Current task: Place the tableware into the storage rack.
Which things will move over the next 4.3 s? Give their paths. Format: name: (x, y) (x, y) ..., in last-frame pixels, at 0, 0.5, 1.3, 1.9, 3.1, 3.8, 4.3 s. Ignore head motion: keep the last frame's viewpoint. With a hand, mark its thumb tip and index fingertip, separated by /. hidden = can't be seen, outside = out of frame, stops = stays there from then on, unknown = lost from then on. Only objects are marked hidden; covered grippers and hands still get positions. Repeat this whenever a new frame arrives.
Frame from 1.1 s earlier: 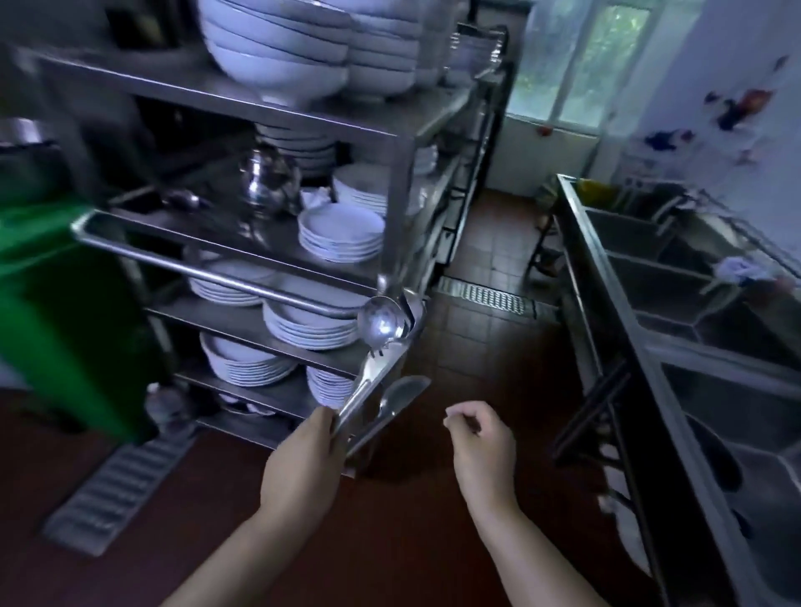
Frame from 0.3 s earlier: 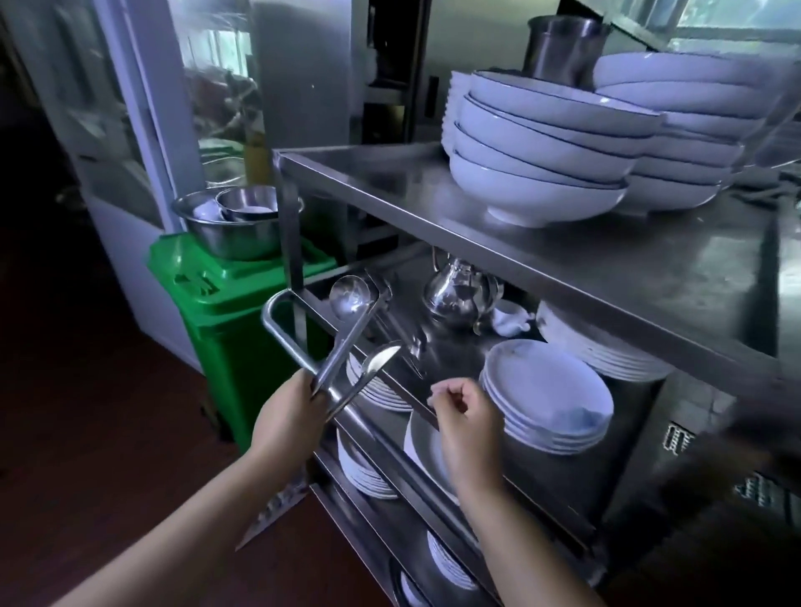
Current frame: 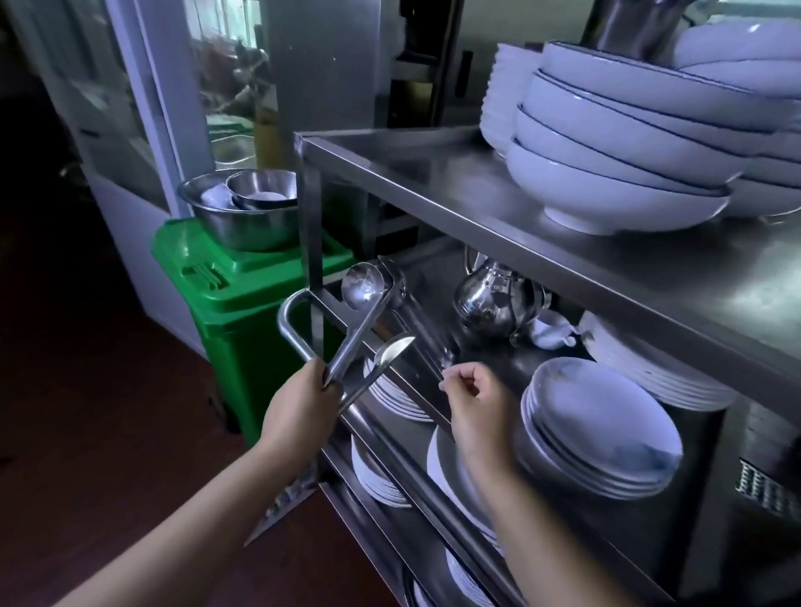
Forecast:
steel ladles (bunch): (364, 299) (314, 244) (360, 239) (409, 267) (382, 279) (375, 274) (370, 270)
steel serving tongs: (359, 363) (298, 312) (330, 291) (306, 301) (295, 279) (371, 268) (416, 274)
left hand: (332, 379)/(326, 390) (277, 323)/(254, 324) (308, 304)/(300, 301) (291, 299)/(287, 302) (278, 278)/(281, 280) (361, 270)/(344, 276) (338, 268)/(345, 258)
right hand: (448, 383)/(441, 381) (365, 267)/(356, 267) (388, 257)/(385, 264) (442, 261)/(429, 254) (396, 298)/(403, 291) (387, 275)/(387, 296) (417, 268)/(425, 279)

